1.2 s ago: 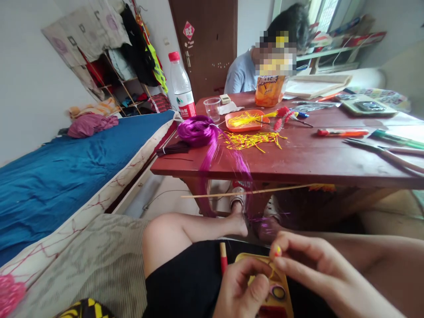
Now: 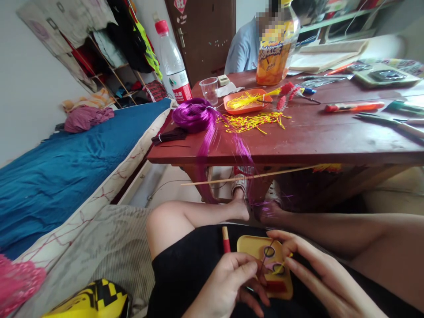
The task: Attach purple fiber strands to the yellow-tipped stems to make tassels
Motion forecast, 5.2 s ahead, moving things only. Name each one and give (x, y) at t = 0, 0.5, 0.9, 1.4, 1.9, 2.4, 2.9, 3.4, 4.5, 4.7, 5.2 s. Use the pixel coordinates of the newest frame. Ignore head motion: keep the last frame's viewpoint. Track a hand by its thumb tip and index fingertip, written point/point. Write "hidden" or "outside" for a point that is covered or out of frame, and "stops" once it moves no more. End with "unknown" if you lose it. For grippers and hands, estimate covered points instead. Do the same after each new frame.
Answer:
thin yellow-tipped stem: (278, 266) (270, 263) (271, 264) (269, 260) (273, 266) (266, 261) (269, 261) (274, 271) (259, 248) (260, 242) (252, 232)
left hand: (259, 261)/(262, 271) (269, 270)/(268, 283) (271, 270)/(271, 285) (270, 267)/(265, 282) (269, 265)/(267, 278) (272, 271)/(265, 279) (263, 276)/(268, 276) (267, 293)/(271, 293) (254, 258)/(264, 272) (258, 263)/(269, 272) (256, 241)/(258, 251)
right hand: (290, 262)/(282, 266) (280, 263)/(274, 274) (272, 258)/(272, 270) (273, 266)/(275, 274) (269, 264)/(272, 278) (287, 271)/(282, 261) (288, 300)/(256, 277) outside/(263, 305) (259, 242)/(262, 254) (253, 237)/(259, 247) (262, 237)/(255, 238)

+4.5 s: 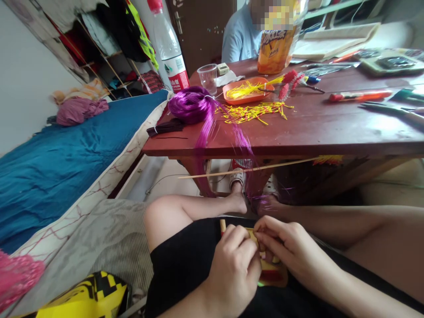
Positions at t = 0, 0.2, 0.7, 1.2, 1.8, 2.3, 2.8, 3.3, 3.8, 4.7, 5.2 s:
thin yellow-tipped stem: (256, 240) (257, 234) (250, 224) (258, 231) (261, 235) (265, 228) (260, 227) (266, 231) (265, 236) (271, 248) (263, 233)
left hand: (251, 249)/(260, 263) (254, 255)/(265, 264) (253, 233)/(255, 243) (264, 243)/(257, 248) (254, 242)/(266, 253) (262, 243)/(261, 244) (262, 251)/(275, 255) (265, 246)/(264, 248) (261, 249)/(265, 257) (270, 255)/(265, 256) (263, 258)/(273, 264)
right hand: (256, 234)/(258, 246) (250, 229)/(256, 239) (259, 229)/(252, 231) (266, 241)/(253, 244) (253, 225)/(260, 235) (273, 257)/(259, 254) (252, 221)/(260, 236) (281, 255)/(261, 252) (267, 240)/(261, 243) (291, 268)/(270, 274) (255, 221)/(263, 240)

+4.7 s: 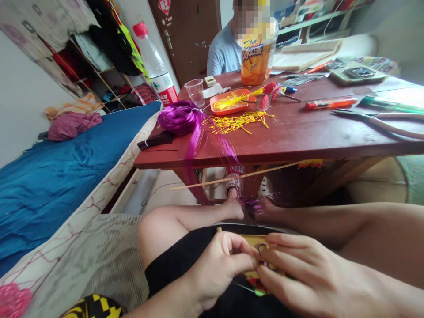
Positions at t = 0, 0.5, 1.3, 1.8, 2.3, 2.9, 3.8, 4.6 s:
thin yellow-tipped stem: (261, 259) (254, 243) (255, 247) (257, 257) (259, 250) (259, 262) (288, 294) (277, 275)
left hand: (261, 265)/(257, 267) (254, 270)/(265, 275) (255, 275)/(265, 282) (263, 264)/(258, 267) (255, 272)/(262, 277) (252, 270)/(265, 271) (248, 303)/(270, 297) (263, 272)/(273, 284)
right hand: (279, 279)/(261, 286) (245, 231)/(255, 249) (245, 238)/(255, 257) (270, 274)/(255, 279) (246, 240)/(254, 255) (274, 259)/(260, 276) (289, 299)/(299, 306) (283, 278)/(288, 290)

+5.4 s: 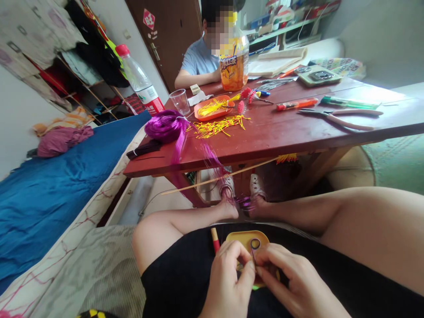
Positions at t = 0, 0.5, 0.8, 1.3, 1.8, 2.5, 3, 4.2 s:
thin yellow-tipped stem: (255, 263) (255, 265) (254, 264) (254, 263) (254, 269) (255, 275) (254, 275) (254, 272)
left hand: (248, 260)/(252, 271) (244, 266)/(252, 271) (245, 268)/(251, 273) (246, 264)/(251, 272) (248, 274)/(257, 277) (253, 275)/(258, 284) (249, 278)/(255, 284) (252, 272)/(255, 275)
right hand: (257, 266)/(258, 277) (253, 265)/(262, 275) (250, 267)/(260, 275) (256, 266)/(255, 276) (252, 269)/(260, 279) (254, 278)/(262, 287) (254, 278)/(261, 286) (253, 272)/(263, 280)

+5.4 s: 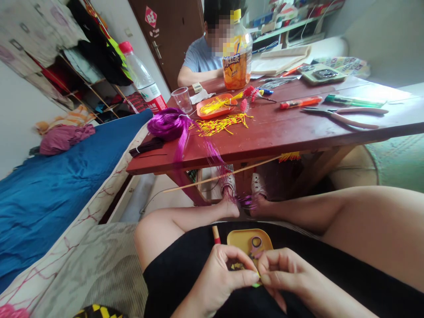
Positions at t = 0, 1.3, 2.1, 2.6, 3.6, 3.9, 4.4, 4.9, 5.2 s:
thin yellow-tipped stem: (259, 276) (257, 273) (256, 271) (256, 268) (258, 259) (258, 260) (255, 260) stops
left hand: (262, 279)/(261, 278) (250, 277)/(257, 280) (249, 277)/(250, 284) (251, 260)/(255, 267) (259, 267)/(253, 266) (259, 271)/(253, 266) (262, 268)/(255, 259) (262, 268)/(251, 267) (251, 252)/(246, 256)
right hand: (259, 276)/(267, 285) (257, 277)/(264, 283) (258, 277)/(263, 281) (256, 273)/(263, 280) (263, 259)/(260, 262) (265, 262)/(259, 262) (265, 264)/(260, 280) (264, 266)/(255, 278) (259, 267)/(261, 278)

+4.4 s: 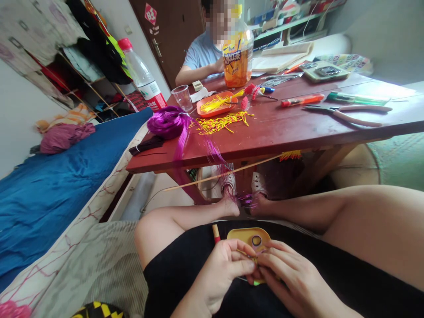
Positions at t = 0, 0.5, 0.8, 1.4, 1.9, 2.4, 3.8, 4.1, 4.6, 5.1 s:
thin yellow-tipped stem: (255, 259) (255, 260) (256, 262) (256, 260) (257, 248) (255, 253) (252, 251) (252, 251) (252, 249) (247, 254)
left hand: (262, 267)/(255, 257) (262, 266)/(251, 265) (251, 251)/(246, 255) (247, 258)/(254, 278) (245, 273)/(251, 288) (261, 259)/(264, 261) (254, 251)/(257, 264) (260, 264)/(257, 278) (267, 269)/(265, 283) (246, 247)/(245, 265)
right hand: (266, 262)/(261, 278) (264, 265)/(255, 276) (260, 265)/(261, 276) (253, 261)/(254, 271) (255, 251)/(256, 263) (252, 257)/(254, 270) (251, 253)/(255, 270) (254, 255)/(254, 269) (253, 252)/(253, 266) (260, 262)/(247, 261)

